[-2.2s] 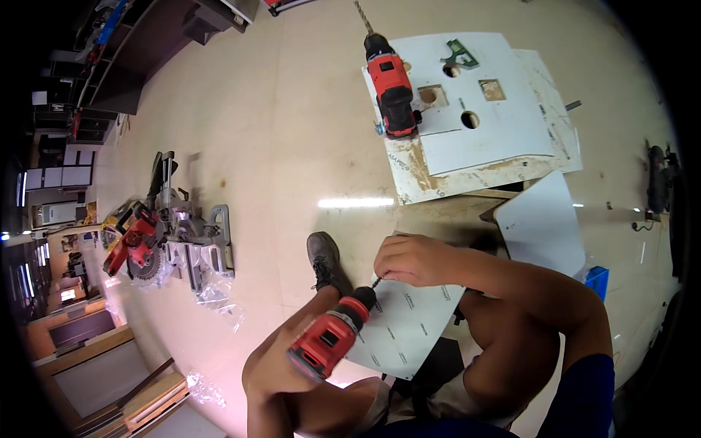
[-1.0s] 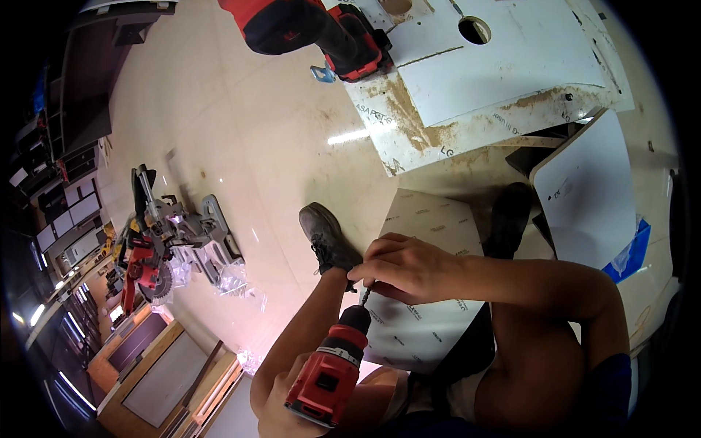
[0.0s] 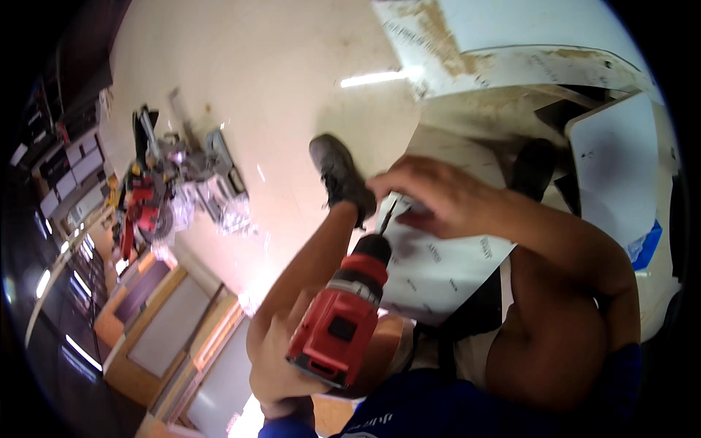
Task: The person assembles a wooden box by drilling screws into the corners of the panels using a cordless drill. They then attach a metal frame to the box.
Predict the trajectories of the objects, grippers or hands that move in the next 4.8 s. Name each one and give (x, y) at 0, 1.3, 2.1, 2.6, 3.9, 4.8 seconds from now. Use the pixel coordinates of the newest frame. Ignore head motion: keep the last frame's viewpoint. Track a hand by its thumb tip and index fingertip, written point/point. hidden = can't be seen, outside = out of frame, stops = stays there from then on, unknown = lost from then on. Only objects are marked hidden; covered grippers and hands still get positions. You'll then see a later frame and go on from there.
red and black Devon cordless drill: (344, 315) (343, 296) (302, 300) (308, 314) (314, 307) (332, 307)
white laminated wooden box: (444, 243) (453, 233) (429, 233) (438, 231) (438, 229) (441, 225)
left hand: (354, 344)/(338, 302) (355, 338)/(342, 282) (311, 325)/(300, 277) (311, 326)/(301, 273) (323, 331)/(315, 276) (327, 335)/(322, 273)
right hand: (406, 214)/(379, 179) (504, 228)/(488, 176) (480, 217)/(466, 174) (485, 224)/(469, 178) (489, 223)/(469, 181) (491, 223)/(470, 183)

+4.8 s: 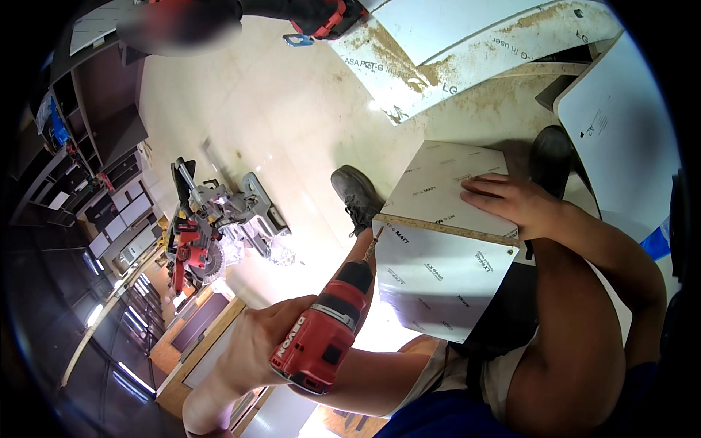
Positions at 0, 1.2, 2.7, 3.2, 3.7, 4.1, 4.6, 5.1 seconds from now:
red and black Devon cordless drill: (326, 331) (341, 336) (325, 333) (320, 333) (319, 329) (318, 330) (321, 325) (324, 319)
white laminated wooden box: (447, 243) (464, 241) (450, 246) stops

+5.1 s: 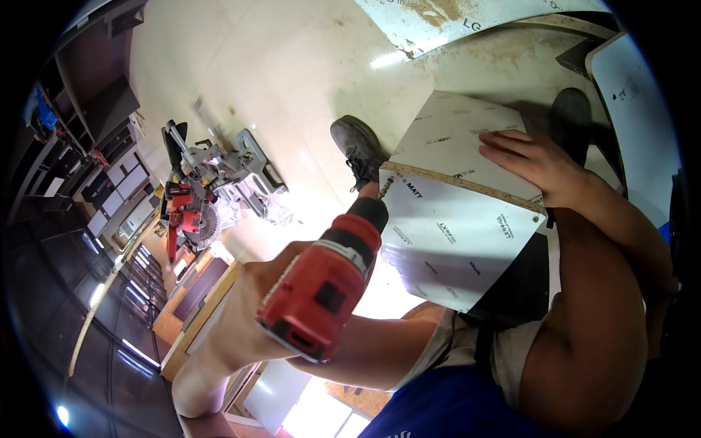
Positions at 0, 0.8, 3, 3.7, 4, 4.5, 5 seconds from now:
red and black Devon cordless drill: (323, 285) (316, 272) (304, 266) (292, 268) (294, 268) (313, 282) (306, 274)
left hand: (333, 328)/(329, 263) (325, 309)/(326, 281) (317, 303)/(326, 282) (321, 299)/(318, 288) (316, 309)/(320, 291) (317, 306)/(308, 276) (320, 298)/(316, 279)

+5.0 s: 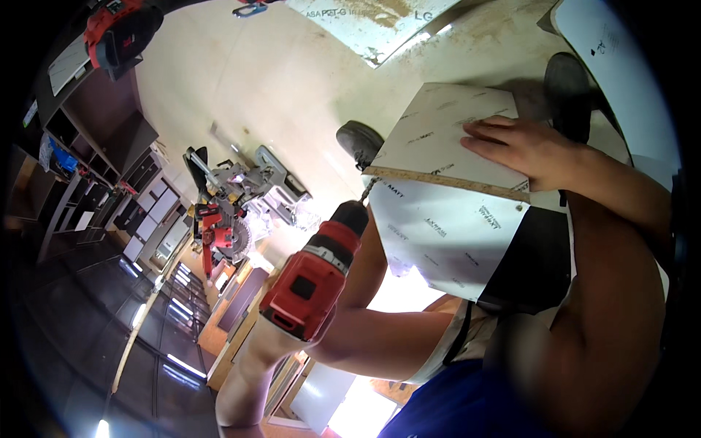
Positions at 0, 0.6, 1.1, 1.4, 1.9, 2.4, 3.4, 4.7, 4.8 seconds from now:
red and black Devon cordless drill: (313, 276) (312, 271) (310, 272) (309, 267) stops
left hand: (326, 296)/(324, 280) (328, 297)/(335, 287) (345, 299)/(350, 293) (345, 291)/(349, 283) (344, 285)/(348, 284) (345, 283)/(344, 276) (335, 284)/(335, 268) (342, 288)/(348, 279) (340, 288)/(345, 277)

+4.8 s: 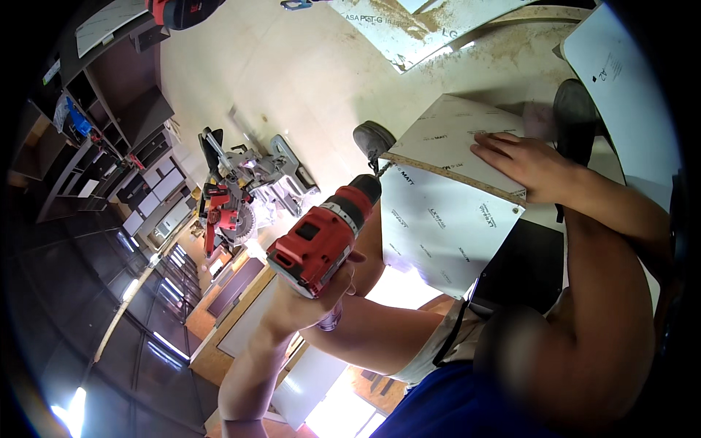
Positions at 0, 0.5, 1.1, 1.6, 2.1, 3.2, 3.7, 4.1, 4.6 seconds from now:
red and black Devon cordless drill: (322, 241) (319, 246) (324, 245) (316, 247) (306, 236) (312, 236) (323, 240) stops
left hand: (347, 268)/(353, 257) (336, 273)/(342, 259) (339, 270)/(346, 262) (334, 275)/(342, 263) (336, 266)/(342, 260) (335, 265)/(342, 253) (324, 266)/(330, 228) (332, 271)/(335, 224) (330, 271)/(335, 226)

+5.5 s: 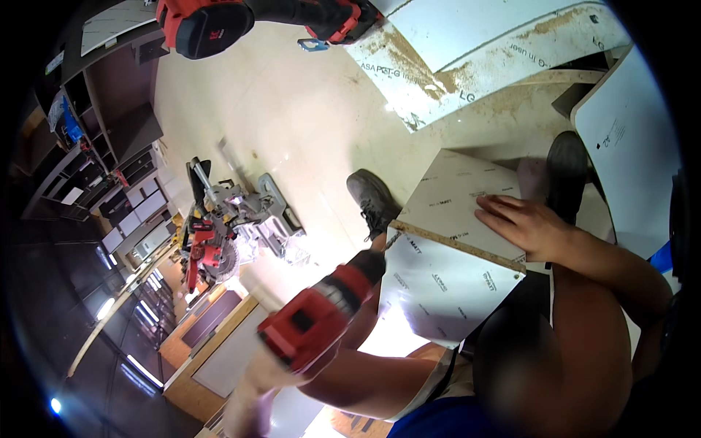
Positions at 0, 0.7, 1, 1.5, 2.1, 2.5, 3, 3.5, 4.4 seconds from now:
red and black Devon cordless drill: (318, 313) (228, 316) (240, 309) (252, 274) (241, 271) (232, 273) (238, 278) stops
white laminated wooden box: (453, 250) (441, 281) (441, 281) (441, 281) (480, 253) (482, 257) (498, 279) (513, 270) (486, 255)
left hand: (332, 335)/(338, 313) (237, 336)/(262, 317) (234, 308)/(251, 291) (242, 273)/(250, 259) (230, 271)/(236, 259) (217, 274)/(223, 259) (224, 278)/(231, 267) (225, 277)/(231, 268) (233, 278)/(239, 267)
right hand: (516, 240)/(486, 210) outside/(572, 412) outside outside (527, 244)/(518, 225) (558, 244)/(539, 211) (630, 305)/(598, 254) (600, 257)/(580, 216) (570, 199)/(534, 191)

